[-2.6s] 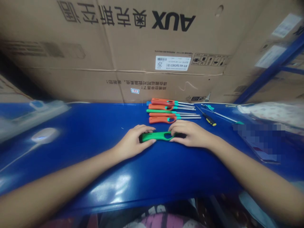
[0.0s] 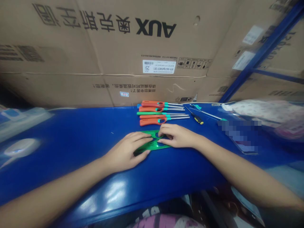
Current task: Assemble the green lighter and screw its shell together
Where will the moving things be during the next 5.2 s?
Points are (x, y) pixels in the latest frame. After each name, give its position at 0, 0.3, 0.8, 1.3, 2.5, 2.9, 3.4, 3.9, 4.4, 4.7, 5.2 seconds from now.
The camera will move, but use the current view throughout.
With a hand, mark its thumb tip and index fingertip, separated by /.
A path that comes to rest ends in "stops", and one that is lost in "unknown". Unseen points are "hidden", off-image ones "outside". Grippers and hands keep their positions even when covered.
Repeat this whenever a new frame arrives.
metal nozzle tube with wires: (212, 116) (212, 116) (212, 116) (214, 115) (181, 131) (182, 134) (183, 137) (183, 139) (180, 136) (180, 138) (179, 139)
left hand: (148, 151)/(156, 141) (149, 152)/(155, 143) (148, 151)/(154, 143) (148, 151)/(153, 144) (146, 131)/(150, 140) (152, 142)/(153, 139) stops
right hand: (160, 142)/(161, 140) (166, 127)/(165, 129) (207, 103)/(205, 105) (209, 106)/(209, 109) (172, 134)/(173, 133) (172, 138)/(172, 138) (176, 139)/(175, 141) (177, 143)/(175, 142) (176, 138)/(174, 139) (176, 140)/(172, 142) (175, 142)/(173, 145)

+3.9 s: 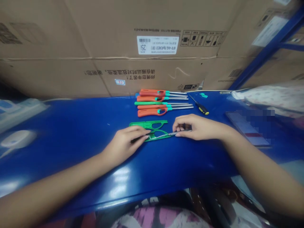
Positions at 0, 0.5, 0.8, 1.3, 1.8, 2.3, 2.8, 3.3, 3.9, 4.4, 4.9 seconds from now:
metal nozzle tube with wires: (182, 132) (178, 129) (177, 131) (177, 133) (175, 133) (172, 133) (168, 133) (170, 135) (171, 134) (172, 135) (170, 135)
left hand: (147, 137)/(153, 133) (146, 135)/(149, 131) (147, 136)/(149, 133) (147, 137)/(149, 135) (147, 136)/(149, 133) (147, 136)/(149, 134) (146, 136)/(149, 135) (148, 136)/(151, 135) (145, 135)/(150, 136) (147, 136)/(150, 137) (143, 146)/(148, 138)
right hand: (177, 135)/(174, 134) (176, 130)/(174, 132) (176, 133)/(171, 134) (175, 135)/(172, 138) (162, 140)/(158, 134) (157, 141)/(158, 139) (159, 136)/(159, 137) (158, 142)/(161, 141) (155, 139)/(157, 139) (155, 139)/(157, 139) (159, 139)/(159, 138)

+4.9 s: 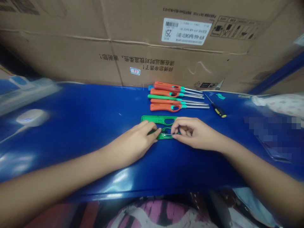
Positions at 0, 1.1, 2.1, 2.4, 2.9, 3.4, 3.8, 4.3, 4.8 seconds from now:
metal nozzle tube with wires: (191, 134) (190, 136) (199, 133) stops
teal plastic trigger: (220, 96) (220, 96) (219, 94) (219, 93) (171, 129) (170, 129) (168, 131) (167, 134) (166, 135)
left hand: (157, 141)/(161, 133) (155, 141)/(166, 140) (153, 140)/(165, 136) (152, 140)/(164, 136) (153, 139)/(164, 133) (157, 140)/(164, 130) (160, 140)/(162, 135) stops
right hand: (174, 136)/(173, 135) (178, 137)/(176, 141) unknown

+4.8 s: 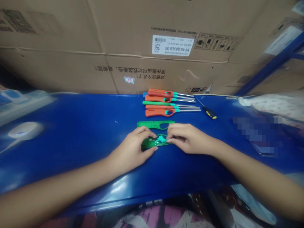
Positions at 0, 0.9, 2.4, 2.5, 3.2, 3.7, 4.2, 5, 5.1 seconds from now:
left hand: (156, 147)/(157, 140) (156, 147)/(157, 139) (154, 149)/(159, 143) (153, 149)/(158, 143) (154, 148)/(158, 147) (154, 148)/(157, 148) (149, 150)/(157, 145) (151, 148)/(156, 143) (151, 146)/(156, 143)
right hand: (169, 140)/(170, 144) (167, 143)/(168, 148) (165, 137)/(168, 136) (166, 137)/(170, 136) (164, 143)/(166, 144) (165, 141)/(166, 143) (164, 141)/(166, 142) (222, 97)/(224, 93) (224, 99)/(227, 94)

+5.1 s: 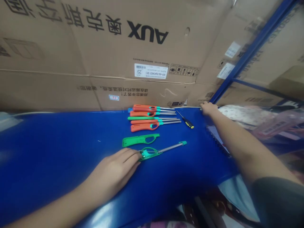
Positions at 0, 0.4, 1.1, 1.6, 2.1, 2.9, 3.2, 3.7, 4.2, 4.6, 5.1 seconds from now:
small clear gas cartridge: hidden (198, 108) (138, 157) (129, 138) (127, 140) (128, 144) (132, 150) (134, 153) stops
left hand: (138, 163)/(142, 158) (137, 163)/(142, 158) (144, 157)/(145, 155) (135, 142)/(136, 146) (125, 139)/(130, 149) (130, 143)/(134, 145) (137, 149)/(138, 153) (139, 152)/(141, 154) stops
right hand: (198, 111)/(200, 107) (195, 112)/(195, 108) (138, 162)/(137, 159) (147, 149)/(144, 138) (145, 154)/(144, 153) (142, 156)/(145, 155) (144, 157)/(147, 157) (143, 154)/(147, 153) stops

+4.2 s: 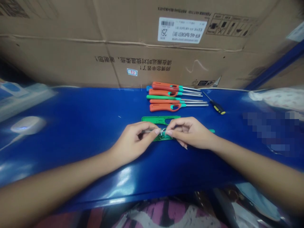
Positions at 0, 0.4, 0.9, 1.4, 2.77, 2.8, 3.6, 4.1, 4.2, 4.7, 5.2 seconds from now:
left hand: (161, 131)/(161, 135) (161, 132)/(161, 135) (161, 132)/(161, 134) (160, 132)/(161, 135) (161, 130)/(162, 133) (161, 130)/(162, 133) (161, 132)/(163, 133) (157, 139)/(155, 137) (157, 139)/(154, 137) (153, 139)/(155, 139) (150, 139)/(155, 137)
right hand: (165, 136)/(168, 135) (165, 135)/(166, 134) (165, 135)/(167, 135) (166, 136)/(167, 136) (165, 132)/(168, 131) (164, 132)/(168, 131) (164, 133)/(168, 133) (172, 134)/(166, 131) (172, 137)/(165, 132) (174, 140)/(172, 138) (174, 137)/(172, 139)

